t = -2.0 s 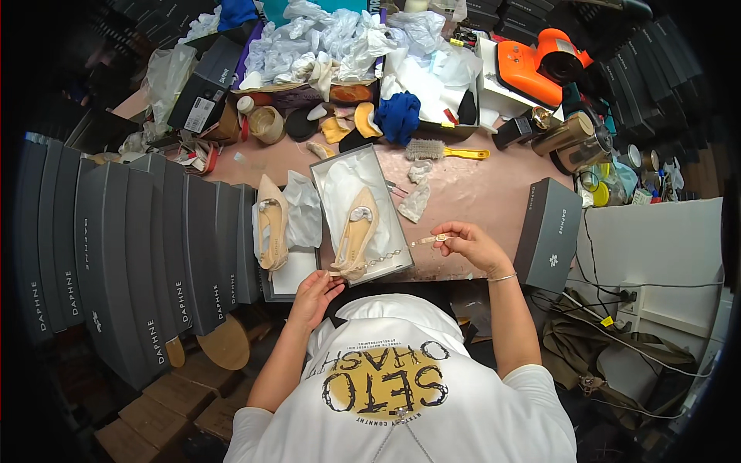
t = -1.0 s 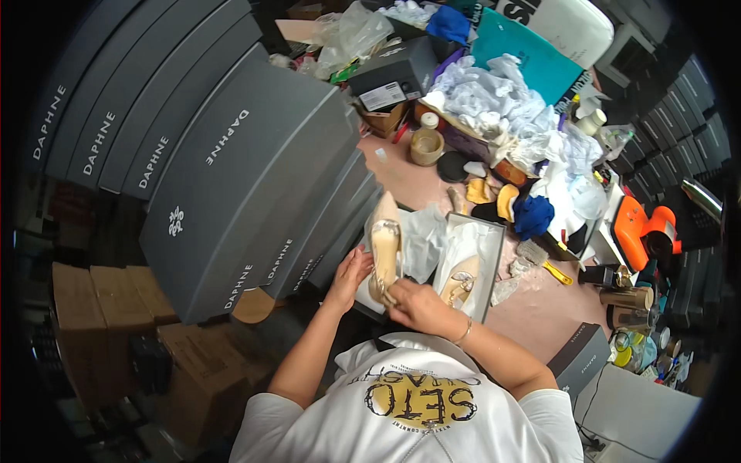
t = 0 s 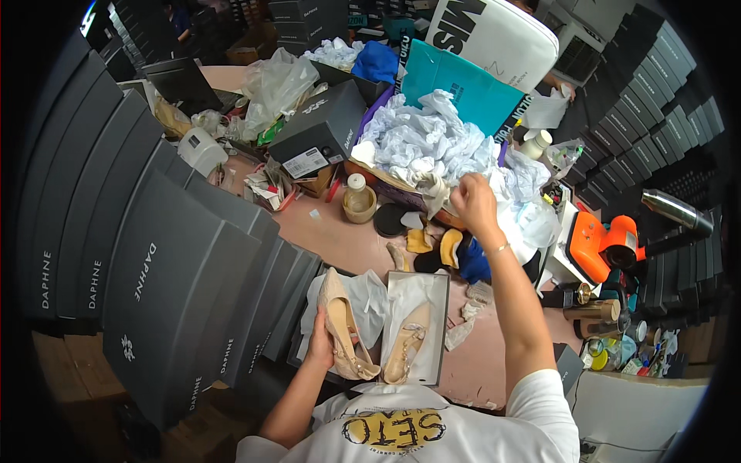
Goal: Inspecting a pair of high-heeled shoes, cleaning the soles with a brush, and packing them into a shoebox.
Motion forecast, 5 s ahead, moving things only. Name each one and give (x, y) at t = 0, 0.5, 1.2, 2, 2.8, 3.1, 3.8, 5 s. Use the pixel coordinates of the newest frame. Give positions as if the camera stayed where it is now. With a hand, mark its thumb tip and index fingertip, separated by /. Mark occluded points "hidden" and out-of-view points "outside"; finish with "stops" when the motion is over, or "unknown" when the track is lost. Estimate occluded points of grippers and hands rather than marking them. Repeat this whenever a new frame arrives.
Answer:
white tissue paper sheet: (465, 174) (435, 164) (414, 344) (386, 350) (390, 355) (405, 338) (418, 337) (399, 364)
left hand: (316, 307)/(345, 308) (331, 314)/(326, 310) (411, 336)/(406, 327) (387, 332)/(398, 333) (376, 310)/(387, 313) (395, 323)/(400, 312) (361, 308)/(364, 307) (374, 368)/(377, 340)
right hand: (456, 194)/(460, 193) (429, 170)/(433, 157) (411, 346)/(412, 341) (388, 369)/(399, 359) (403, 392)/(406, 384) (409, 364)/(418, 347) (458, 346)/(453, 350) (433, 386)/(434, 366)

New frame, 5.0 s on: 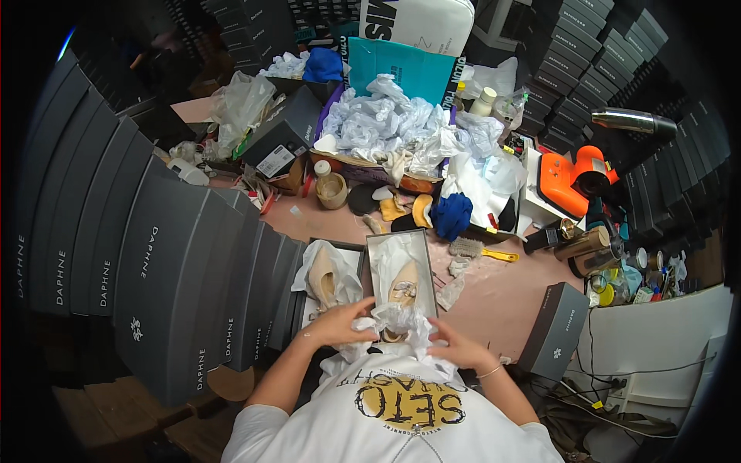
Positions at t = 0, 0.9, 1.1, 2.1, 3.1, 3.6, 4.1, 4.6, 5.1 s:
white tissue paper sheet: (396, 328) (427, 311) (438, 293) (362, 296) (350, 273) stops
crumpled white tissue paper: hidden hidden hidden (429, 134) (399, 301) (406, 292) (385, 309) (366, 299) (374, 296)
left hand: (371, 334)/(369, 307) (368, 148)/(369, 146) (376, 160)/(375, 159) (343, 254)/(328, 240) (399, 303)/(399, 293) (370, 305)/(378, 298) (356, 306)/(366, 292) (324, 284)/(331, 271) (306, 274)/(312, 265)
right hand: (435, 343)/(431, 324) (431, 310)/(430, 304) (439, 300)/(442, 294) (419, 141)/(425, 127) (416, 307)/(419, 288) (444, 284)/(433, 282) (412, 312)/(412, 293) (405, 309)/(401, 280) (442, 321)/(448, 313)

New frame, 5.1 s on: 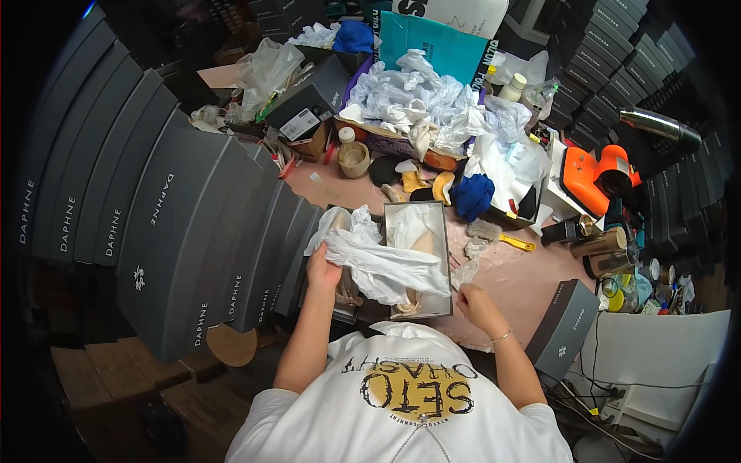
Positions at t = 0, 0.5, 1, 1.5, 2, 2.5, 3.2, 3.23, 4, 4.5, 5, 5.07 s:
white tissue paper sheet: (364, 231) (364, 231) (368, 286) (373, 286) (370, 285) (397, 289) (381, 288) (381, 288) (381, 288) (381, 288) (403, 304) (397, 304)
crumpled white tissue paper: (388, 269) (369, 223) (355, 245) (360, 252) (362, 244) (396, 264) hidden hidden hidden hidden (422, 295) (417, 295)
crumpled white tissue paper: hidden hidden hidden (442, 114) (414, 284) (402, 235) (435, 243) (440, 239) (454, 242) (419, 295) (436, 279) (425, 279)
left hand: (322, 239)/(329, 231) (348, 238)/(366, 231) (371, 257)/(371, 264) (375, 263)/(389, 284) (372, 267)/(360, 255) (383, 246)/(387, 235) (389, 252)/(401, 234) (387, 250)/(399, 232) (392, 256)/(398, 229) (425, 253)/(436, 226) (388, 254)/(403, 245) (401, 257)/(413, 240)
right hand: (454, 302)/(461, 294) (395, 267)/(390, 251) (372, 302)/(380, 298) (427, 119)/(436, 97) (411, 262)/(406, 256) (404, 246)/(408, 240) (474, 243)/(469, 223) (488, 237)/(485, 217) (437, 276)/(445, 257) (438, 276)/(438, 246) (454, 263)/(450, 249) (442, 268)/(438, 250)

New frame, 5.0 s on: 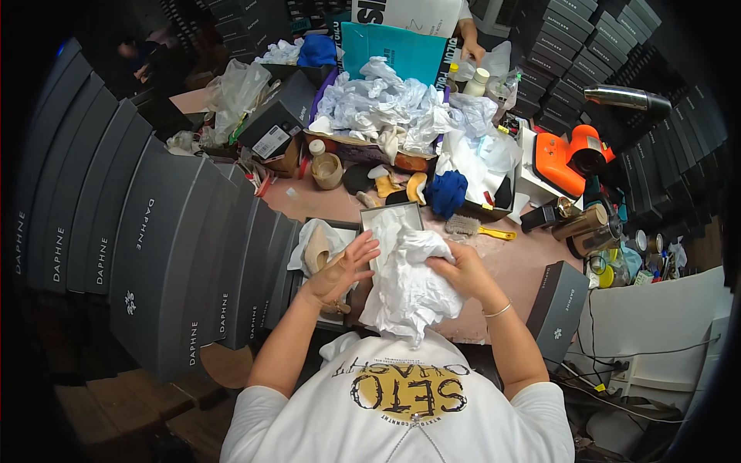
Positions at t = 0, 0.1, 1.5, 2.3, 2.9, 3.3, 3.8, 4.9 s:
beige pointed high-heeled shoe: (317, 255) (317, 255) (317, 255) (317, 255) (315, 280) (368, 299) (380, 299) (412, 270)
white tissue paper sheet: (388, 307) (382, 307) (402, 273) (404, 300) (413, 311) (397, 295) (380, 277) hidden
crumpled white tissue paper: (405, 295) (400, 296) (402, 273) (402, 300) (410, 311) (395, 296) (378, 279) hidden
crumpled white tissue paper: (417, 278) (405, 278) (402, 273) (402, 300) (410, 311) (395, 296) (378, 279) hidden
left hand: (366, 259)/(380, 249) (379, 260)/(389, 243) (384, 266)/(393, 251) (382, 297)/(383, 282) (312, 284)/(315, 278) (378, 317)/(367, 283) (386, 321)/(375, 286) (390, 289)/(405, 252)
right hand: (432, 260)/(427, 246) (421, 266)/(415, 250) (417, 289)/(412, 260) (397, 313)/(401, 280) (402, 316)/(407, 302) (365, 290)/(363, 271) (374, 293)/(385, 246) (405, 364)/(423, 309)

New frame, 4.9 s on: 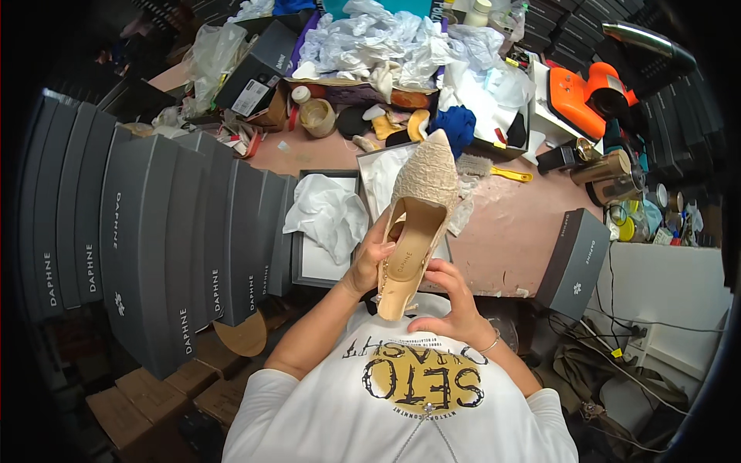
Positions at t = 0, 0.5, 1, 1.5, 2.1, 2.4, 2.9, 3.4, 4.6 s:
beige pointed high-heeled shoe: (415, 226) (391, 255) (345, 291) (345, 253) (350, 254) (353, 256) (341, 258) (328, 262) (347, 281)
off-white cleaning rag: (381, 81) (381, 81) (381, 81) (381, 81) (381, 81) (391, 88) (388, 80) (386, 86) (423, 259)
left hand: (391, 247)/(408, 202) (364, 246)/(392, 241) (361, 253)/(381, 259) (356, 229)/(378, 232) (372, 235)/(392, 236) (378, 235)/(397, 236) (375, 244)/(387, 234) (342, 241)/(360, 239) (393, 286)/(394, 252)
right hand: (412, 331)/(431, 268) (412, 271)/(404, 236) (409, 262)/(407, 240) (427, 219)/(442, 184) (392, 104)/(394, 101) (390, 79)/(405, 83) (408, 77)/(408, 78) (392, 74)/(388, 69) (425, 252)/(429, 249)

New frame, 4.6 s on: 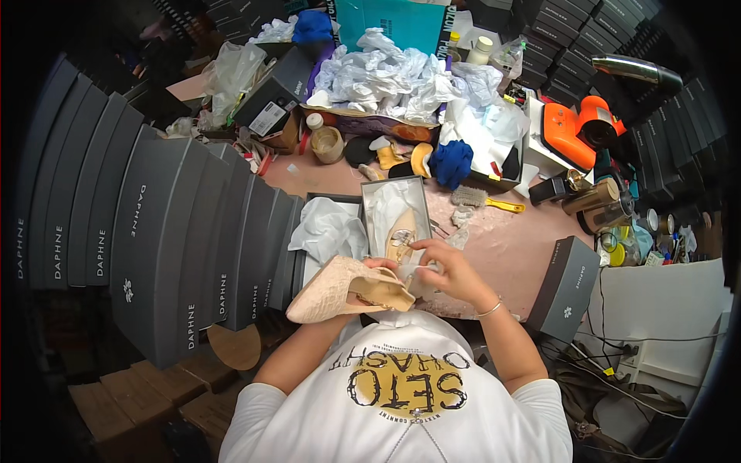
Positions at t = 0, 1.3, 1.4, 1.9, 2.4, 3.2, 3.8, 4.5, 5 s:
beige pointed high-heeled shoe: (350, 292) (338, 301) (339, 296) (348, 288) (347, 287) (360, 296) (345, 299) (397, 300) (392, 300)
off-white cleaning rag: (419, 278) (356, 169) (342, 144) (319, 134) (318, 131) (398, 156) (323, 138) hidden hidden
small clear bottle with white cap: (320, 131) (320, 131) (320, 131) (315, 136) (314, 139) (370, 128) (310, 140) (318, 135) (318, 135)
left hand: (390, 303)/(392, 272) (333, 272)/(348, 274) (338, 271)/(355, 270) (345, 264)/(364, 264) (340, 264)/(356, 264) (346, 275)/(362, 269) (338, 286)/(354, 279) (404, 304)/(404, 291) (403, 304)/(413, 294)
right hand: (421, 272)/(425, 270) (346, 147)/(347, 145) (329, 117)/(331, 115) (325, 127)/(319, 118) (323, 132)/(315, 118) (411, 142)/(399, 140) (321, 137)/(316, 122) (412, 311)/(408, 303) (419, 317)/(414, 312)

